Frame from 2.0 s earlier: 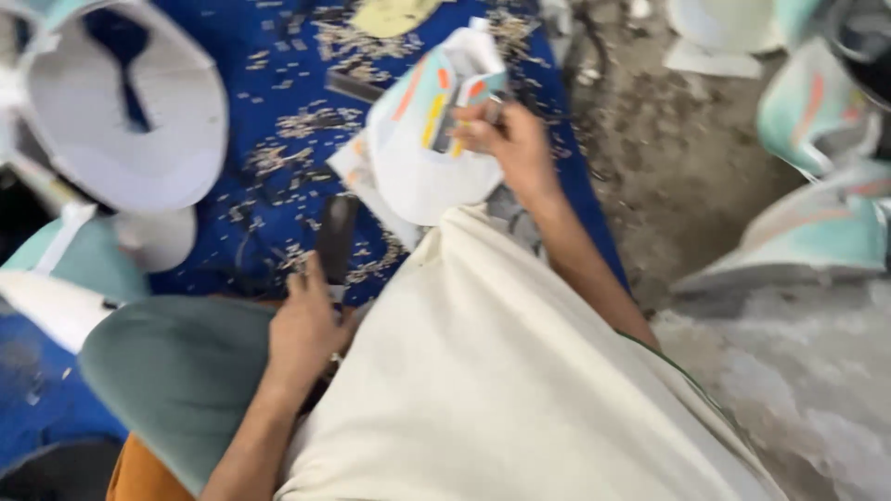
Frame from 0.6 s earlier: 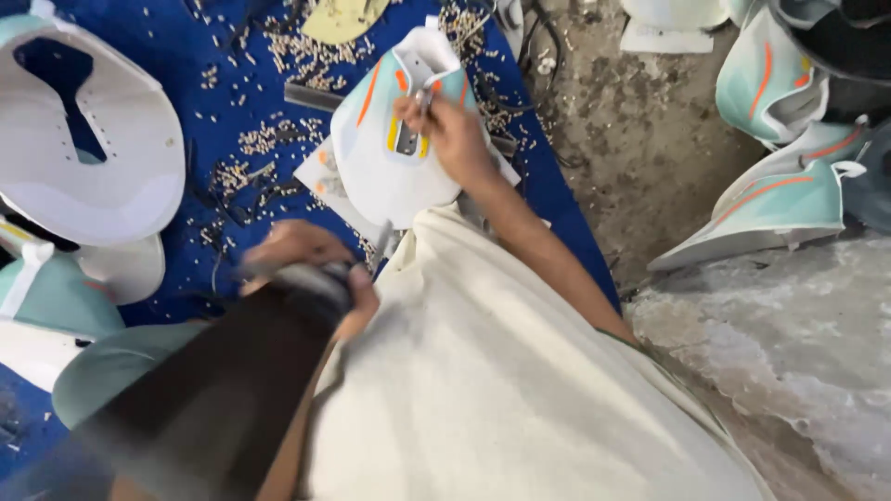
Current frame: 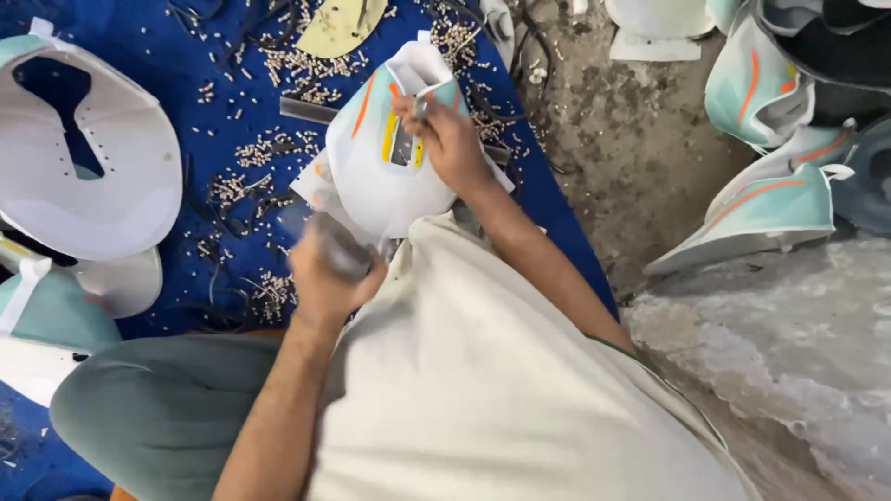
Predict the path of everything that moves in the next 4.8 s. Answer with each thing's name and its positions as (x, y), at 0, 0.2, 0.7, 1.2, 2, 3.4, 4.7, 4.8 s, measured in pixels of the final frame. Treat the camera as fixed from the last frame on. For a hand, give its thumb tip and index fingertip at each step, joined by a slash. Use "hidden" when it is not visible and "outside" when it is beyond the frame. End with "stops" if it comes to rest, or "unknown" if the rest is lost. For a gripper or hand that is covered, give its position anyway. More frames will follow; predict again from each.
flat metal bar with wrapped handle: (338, 250) (347, 181) (348, 183) (382, 192) (260, 232) (354, 205) (302, 181) (188, 382)
thin metal hole punch: (419, 111) (445, 57) (451, 50) (458, 54) (391, 125) (381, 122) (416, 49) (411, 54)
left hand: (377, 250)/(350, 236) (374, 247)/(332, 230) (370, 246)/(330, 223) (373, 243)/(337, 215) (341, 308)/(282, 273) (356, 245)/(326, 236) (336, 252)/(277, 235) (328, 292)/(242, 259)
right hand: (413, 121)/(403, 105) (434, 62)/(427, 67) (440, 48)/(429, 53) (455, 47)/(442, 50) (380, 122)/(376, 124) (386, 111)/(378, 103) (408, 36)/(403, 44) (400, 45)/(398, 50)

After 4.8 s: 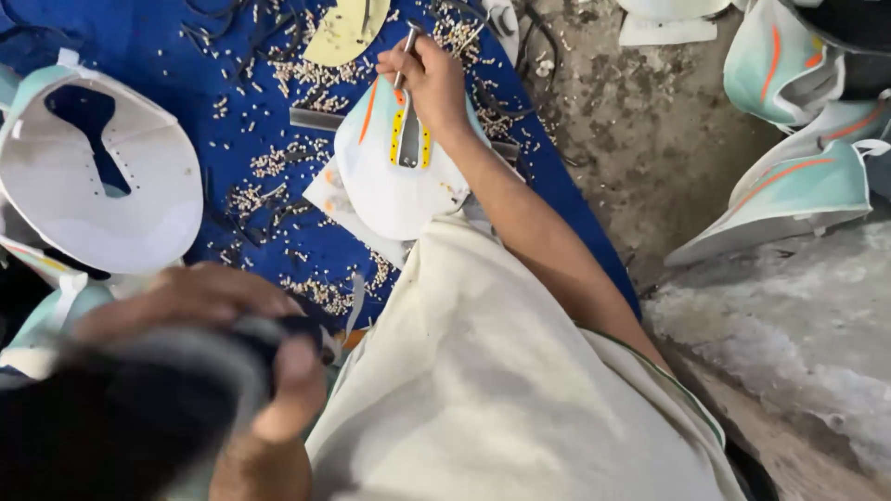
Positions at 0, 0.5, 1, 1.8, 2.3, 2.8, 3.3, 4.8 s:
flat metal bar with wrapped handle: (139, 411) (343, 304) (375, 300) (375, 300) (375, 300) (315, 291) (294, 321) (161, 381)
thin metal hole punch: (405, 58) (522, 46) hidden hidden hidden (498, 115) (417, 134) (421, 97)
white and teal shoe upper: (406, 150) (419, 134) (374, 13) hidden hidden hidden hidden hidden
white and teal shoe upper: hidden hidden hidden (409, 115) (406, 139) (407, 135) (400, 155) (395, 151)
left hand: (316, 306)/(233, 279) (331, 324)/(300, 308) (342, 72)/(316, 66) (349, 96)/(346, 70) (360, 221)/(378, 183) (368, 319)/(345, 268) (336, 358)/(281, 305) (381, 283)/(331, 261)
right hand: (393, 51)/(393, 56) (536, 31)/(515, 29) outside (469, 149)/(455, 66) (464, 197)/(437, 161) (472, 137)/(468, 128) (406, 143)/(407, 142) (406, 111)/(405, 110)

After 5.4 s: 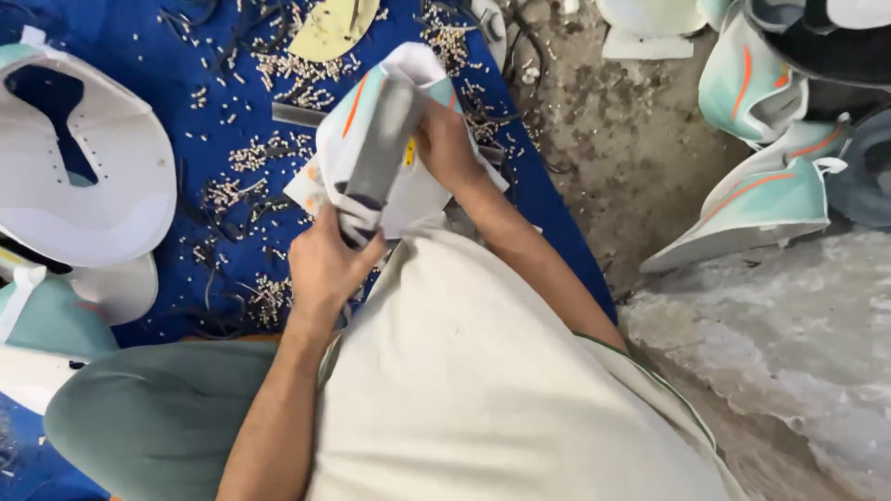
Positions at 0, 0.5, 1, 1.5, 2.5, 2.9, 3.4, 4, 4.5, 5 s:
flat metal bar with wrapped handle: (370, 181) (363, 167) (314, 237) (215, 237) (291, 187) (317, 179) (322, 166) (222, 167) (309, 311) (303, 335)
thin metal hole punch: hidden hidden (429, 67) (381, 111) (402, 67) (391, 84) (411, 39) (403, 40) (543, 57) hidden
white and teal shoe upper: (390, 143) (387, 141) (390, 139) (396, 133) (399, 133) (404, 130) (404, 131) (398, 143) (405, 129) outside
white and teal shoe upper: (749, 84) (749, 84) (749, 84) (749, 84) (749, 84) (749, 84) (749, 84) (749, 84) (749, 84) (777, 73)
left hand: (374, 237)/(339, 205) (377, 227)/(334, 196) (383, 218)/(343, 198) (328, 296)/(267, 269) (349, 254)/(307, 232) (358, 233)/(320, 221) (359, 227)/(323, 200) (348, 234)/(296, 200) (292, 312)/(261, 309) (275, 54)/(259, 45)
right hand: (409, 96)/(397, 95) (401, 88)/(398, 78) (417, 70)/(416, 65) (367, 116)/(368, 119) (389, 74)/(386, 81) (383, 92)/(381, 84) (391, 48)/(390, 57) (389, 39)/(390, 39) (551, 48)/(540, 37) (769, 83)/(815, 73)

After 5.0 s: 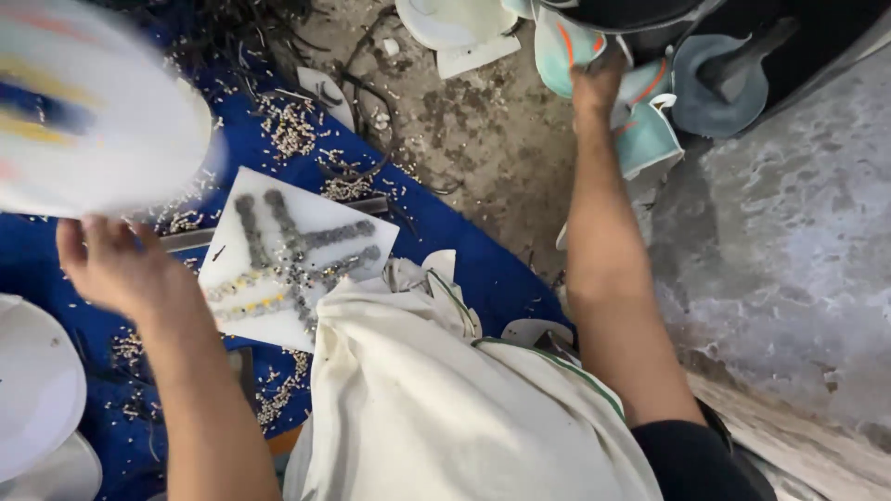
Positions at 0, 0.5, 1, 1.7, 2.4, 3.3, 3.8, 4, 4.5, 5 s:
flat metal bar with wrapped handle: (242, 383) (242, 383) (242, 383) (231, 433) (261, 333) outside (229, 400) (238, 311) (235, 298) outside
thin metal hole punch: hidden hidden hidden (269, 215) hidden (275, 196) (268, 181) (272, 179) (259, 181) (270, 176)
white and teal shoe upper: (574, 56) (209, 300) (261, 257) (246, 255) (256, 240) (253, 249) (251, 249) (260, 246) (258, 245) (256, 256)
left hand: (104, 209)/(86, 206) (190, 292)/(184, 271) (228, 280)/(237, 248) (275, 453)/(209, 410) (298, 380)/(252, 379) (258, 394)/(201, 394) (268, 355)/(230, 364) (276, 347)/(236, 350) (272, 337)/(234, 334) (249, 376)/(176, 371)
right hand: (580, 61)/(610, 41) (321, 235)/(297, 221) (337, 214)/(301, 201) (262, 226)/(253, 220) (292, 241)/(273, 238) (261, 203)/(260, 203) (250, 193)/(249, 192) (261, 184)/(255, 181) (264, 185)/(255, 185) (257, 181)/(253, 180)

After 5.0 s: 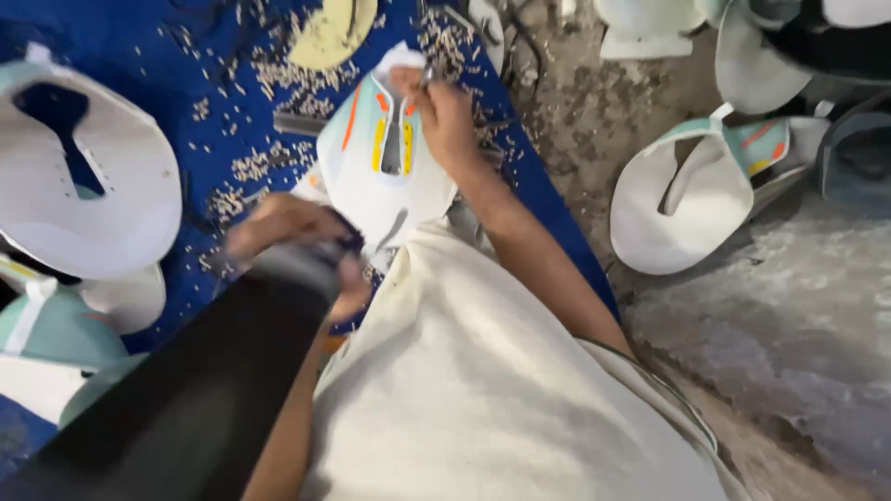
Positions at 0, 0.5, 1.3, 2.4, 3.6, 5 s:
flat metal bar with wrapped handle: (223, 369) (238, 248) (308, 252) (331, 198) (284, 272) (310, 349)
thin metal hole punch: (425, 78) (380, 119) (380, 114) (402, 84) (475, 44) hidden
white and teal shoe upper: (387, 150) (398, 141) (400, 137) (404, 142) (400, 137) hidden
white and teal shoe upper: (681, 199) (681, 199) (681, 199) (681, 199) (681, 199) (400, 27)
left hand: (370, 258)/(305, 224) (324, 306)/(270, 283) (360, 246)/(327, 225) (360, 230)/(329, 217) (313, 307)/(283, 300) (316, 45)/(345, 9)
right hand: (411, 78)/(406, 76) (369, 117)/(369, 117) (377, 120)/(371, 114) (386, 83)/(385, 81) (462, 47)/(451, 46) (460, 60)/outside

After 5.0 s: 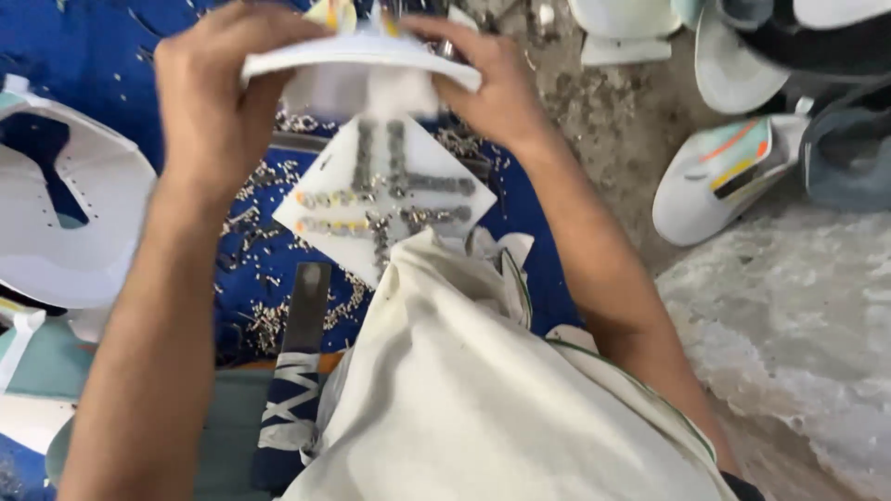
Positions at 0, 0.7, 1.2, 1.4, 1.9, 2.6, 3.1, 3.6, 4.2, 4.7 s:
flat metal bar with wrapped handle: (295, 369) (295, 369) (276, 351) (259, 339) (338, 252) (212, 424) (156, 422) (243, 231) (143, 352) (313, 221)
thin metal hole punch: hidden (423, 180) (385, 150) (386, 158) (385, 160) (383, 162) (395, 121) (398, 100) (405, 85) (422, 82)
white and teal shoe upper: (362, 58) (371, 164) (368, 172) (367, 174) (364, 161) (367, 175) (368, 172) (375, 167) (374, 167) (384, 174)
left hand: (289, 79)/(313, 45) (364, 293)/(369, 243) (315, 383)/(265, 337) (312, 362)/(253, 311) (368, 289)/(332, 280) (350, 327)/(309, 303) (335, 341)/(254, 303) (345, 297)/(298, 275) (323, 317)/(258, 287) (350, 271)/(317, 256)
right hand: (429, 84)/(412, 28) (427, 194)/(413, 173) (380, 161)/(377, 161) (384, 163)/(378, 165) (381, 180)/(367, 164) (377, 167)/(365, 149) (379, 125)/(381, 129) (389, 95)/(386, 98) (392, 81)/(389, 84) (422, 65)/(410, 73)

